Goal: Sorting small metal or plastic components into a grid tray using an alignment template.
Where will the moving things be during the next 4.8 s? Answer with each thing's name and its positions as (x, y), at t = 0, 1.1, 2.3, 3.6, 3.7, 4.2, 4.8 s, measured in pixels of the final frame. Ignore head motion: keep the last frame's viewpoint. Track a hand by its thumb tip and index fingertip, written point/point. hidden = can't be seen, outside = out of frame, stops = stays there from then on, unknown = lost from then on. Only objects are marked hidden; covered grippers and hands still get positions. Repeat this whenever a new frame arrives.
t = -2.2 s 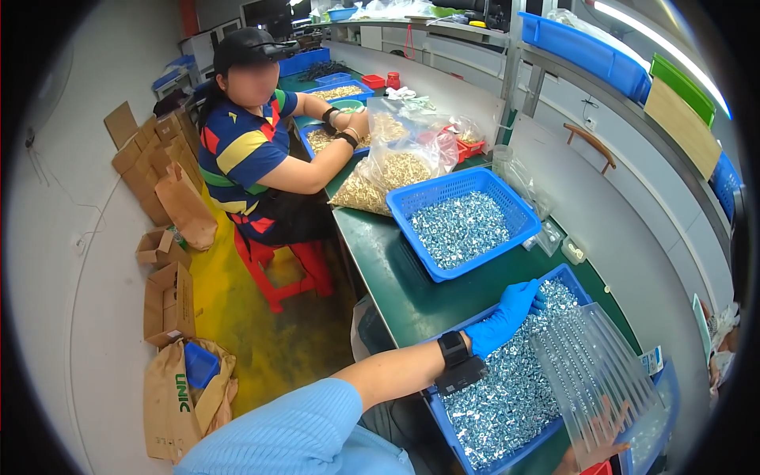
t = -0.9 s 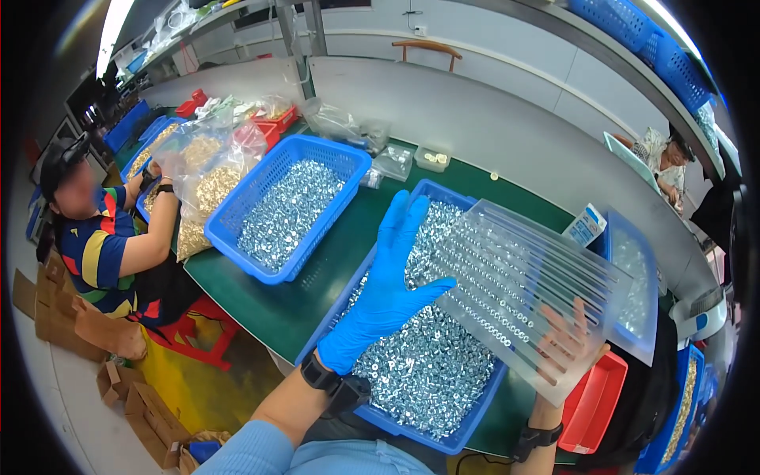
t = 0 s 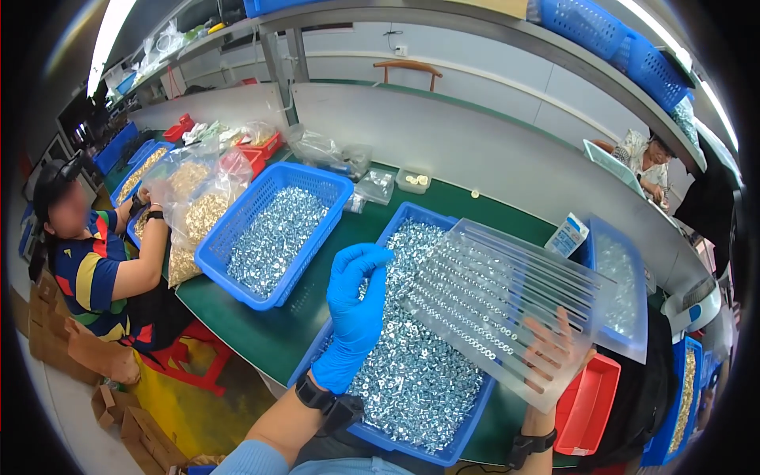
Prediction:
clear slotted alignment tray: (507, 309) (516, 301) (520, 343) (520, 352) (516, 353) (509, 356) (508, 354)
handful of small silver metal parts: hidden hidden hidden (478, 270) (474, 270) (470, 274) (481, 291)
left hand: (387, 268)/(391, 254) (408, 256)/(406, 251) (420, 293)/(428, 268) (466, 245)/(473, 255) (467, 244)/(474, 254) (457, 239)/(470, 247) (490, 245)/(517, 264)
right hand: (597, 343)/(563, 308) (597, 325)/(554, 295) (619, 355)/(582, 332) (605, 356)/(554, 336) (605, 352)/(554, 333) (606, 361)/(562, 339) (621, 352)/(569, 329)

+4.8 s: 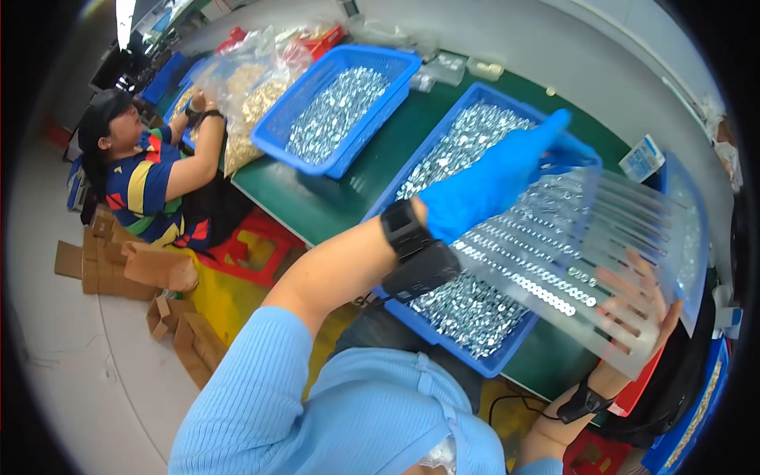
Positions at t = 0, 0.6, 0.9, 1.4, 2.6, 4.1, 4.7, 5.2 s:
clear slotted alignment tray: (572, 259) (571, 246) (574, 246) (574, 249) (582, 252) (576, 253) (585, 239) (596, 243)
handful of small silver metal parts: hidden hidden (464, 189) (539, 177) hidden hidden hidden hidden
left hand: (564, 120)/(593, 152) (474, 185)/(471, 165) (478, 198)/(470, 174) (557, 194)/(547, 194) (606, 167)/(611, 174) (489, 202)/(495, 165) (445, 222)/(447, 204) (541, 163)/(541, 172)
right hand: (684, 297)/(637, 251) (670, 290)/(638, 255) (667, 289)/(635, 254) (664, 288)/(632, 253) (671, 286)/(634, 252) (661, 298)/(630, 258) (660, 292)/(640, 252) (659, 290)/(636, 247)

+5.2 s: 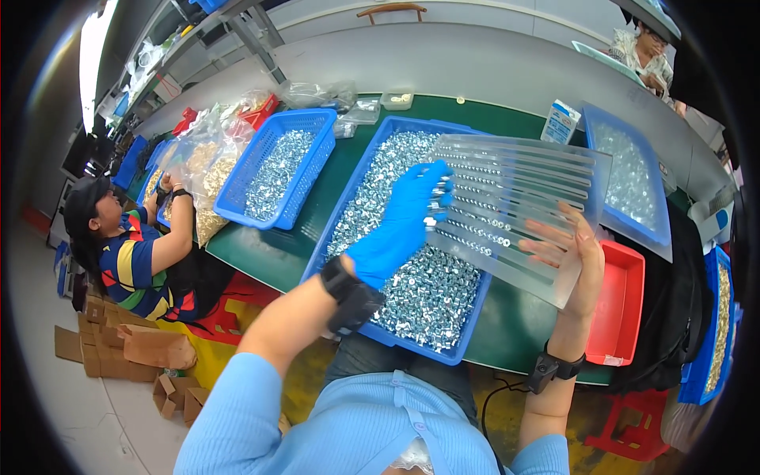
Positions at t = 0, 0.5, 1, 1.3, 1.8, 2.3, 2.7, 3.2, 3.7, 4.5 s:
clear slotted alignment tray: (511, 211) (513, 212) (510, 214) (505, 210) (502, 210) (504, 209) (505, 208) (511, 200) (511, 192) (495, 198)
handful of small silver metal parts: (438, 197) (444, 173) (470, 166) (506, 163) hidden hidden hidden hidden hidden hidden
left hand: (443, 165)/(449, 173) (428, 142)/(445, 147) (457, 132)/(470, 137) (482, 120)/(509, 138) (523, 199)/(517, 166) (461, 213)/(468, 193) (458, 249)/(453, 202) (488, 256)/(466, 174) (487, 247)/(455, 163) (490, 251)/(457, 171)

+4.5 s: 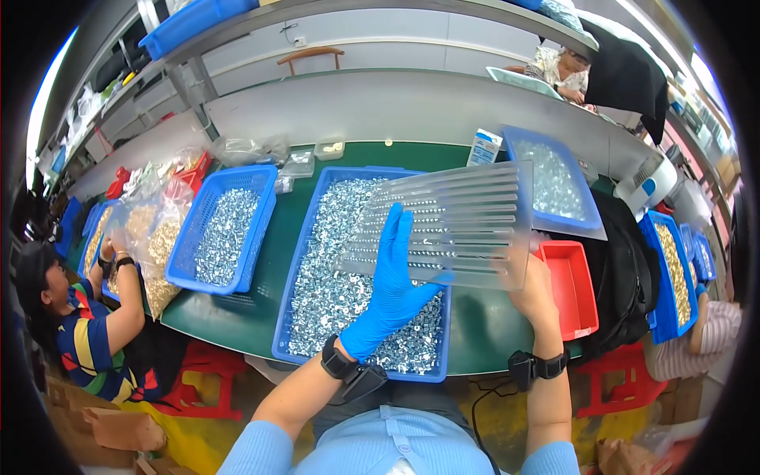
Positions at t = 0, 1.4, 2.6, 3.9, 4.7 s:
clear slotted alignment tray: (442, 229) (446, 232) (440, 237) (474, 237) (450, 221)
left hand: (448, 276)/(410, 213) (449, 281)/(412, 217) (445, 281)/(406, 219) (364, 216)/(353, 194) (393, 225)/(392, 225)
right hand: (500, 267)/(500, 257) (500, 271)/(499, 262) (502, 279)/(502, 269) (572, 244)/(540, 227) (494, 243)/(477, 219)

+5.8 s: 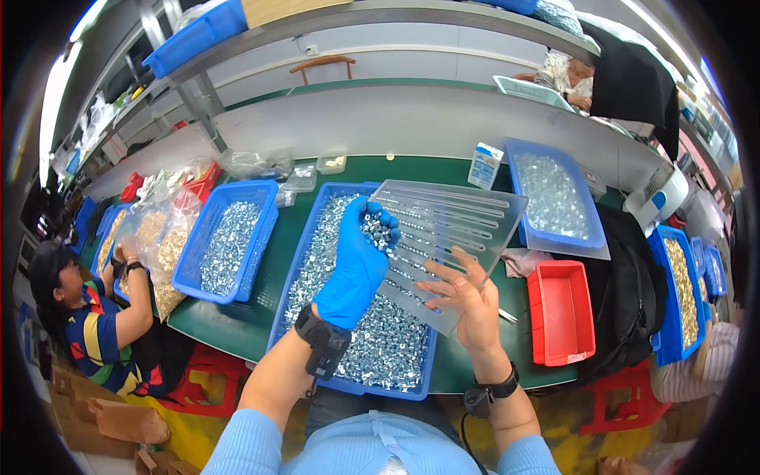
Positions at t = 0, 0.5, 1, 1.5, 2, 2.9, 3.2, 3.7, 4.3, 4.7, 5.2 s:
clear slotted alignment tray: (433, 249) (431, 252) (427, 253) (428, 256) (419, 255) (465, 279) (436, 296) (433, 288) (433, 291) (433, 290) (427, 291)
handful of small silver metal parts: (376, 230) (387, 222) (407, 216) hidden hidden hidden hidden hidden hidden hidden hidden
handful of small silver metal parts: hidden hidden hidden hidden hidden (351, 270) (464, 237) (430, 226) (428, 226) (400, 214) hidden
left hand: (364, 197)/(377, 205) (369, 192)/(380, 202) (385, 180)/(418, 187) (410, 227)/(418, 205) (334, 290)/(329, 273) (370, 276)/(368, 271) (477, 245)/(473, 241) (447, 232)/(440, 235) (425, 182)/(439, 192) (392, 181)/(409, 196) (372, 198)/(397, 210)
right hand: (462, 273)/(454, 246) (451, 279)/(448, 251) (450, 278)/(445, 252) (451, 281)/(447, 254) (455, 282)/(448, 258) (545, 307)/(524, 279) (504, 314)/(482, 290) (505, 305)/(479, 286) stops

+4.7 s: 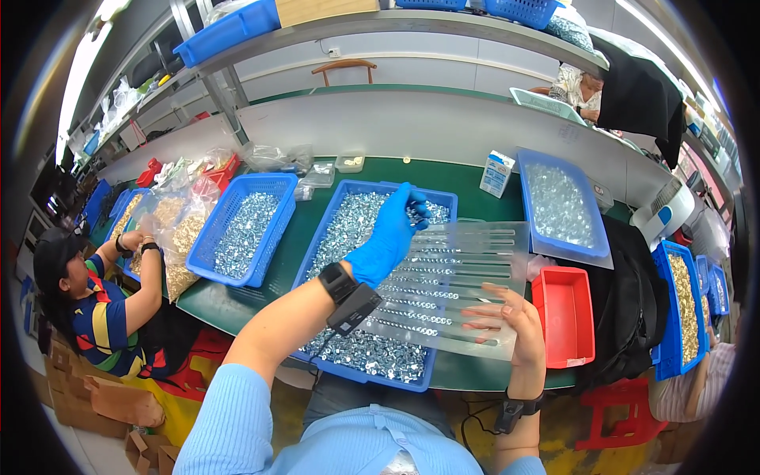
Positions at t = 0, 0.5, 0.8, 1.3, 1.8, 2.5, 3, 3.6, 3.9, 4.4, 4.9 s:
clear slotted alignment tray: (442, 286) (436, 287) (429, 289) (439, 288) (441, 287) (443, 286) (431, 291) (474, 308) (454, 299) (440, 297) (448, 297)
handful of small silver metal parts: hidden hidden hidden hidden hidden hidden hidden hidden (360, 250) (452, 238) (427, 229)
left hand: (409, 183)/(424, 198) (389, 197)/(412, 211) (351, 220)/(364, 222) (431, 237)/(437, 213) (419, 229)/(425, 209) (428, 247)/(433, 218) (346, 265)/(341, 246) (380, 272)/(376, 253) (367, 255)/(367, 246) (457, 247)/(459, 241) (418, 196)/(426, 207)
right hand: (504, 305)/(486, 287) (507, 305)/(487, 287) (510, 305)/(492, 286) (512, 305)/(494, 288) (510, 303)/(492, 286) (509, 304)/(492, 287) (512, 308)/(495, 286) (579, 329)/(553, 308) (548, 320)/(526, 296) (518, 313)/(497, 291) (517, 312)/(497, 291)

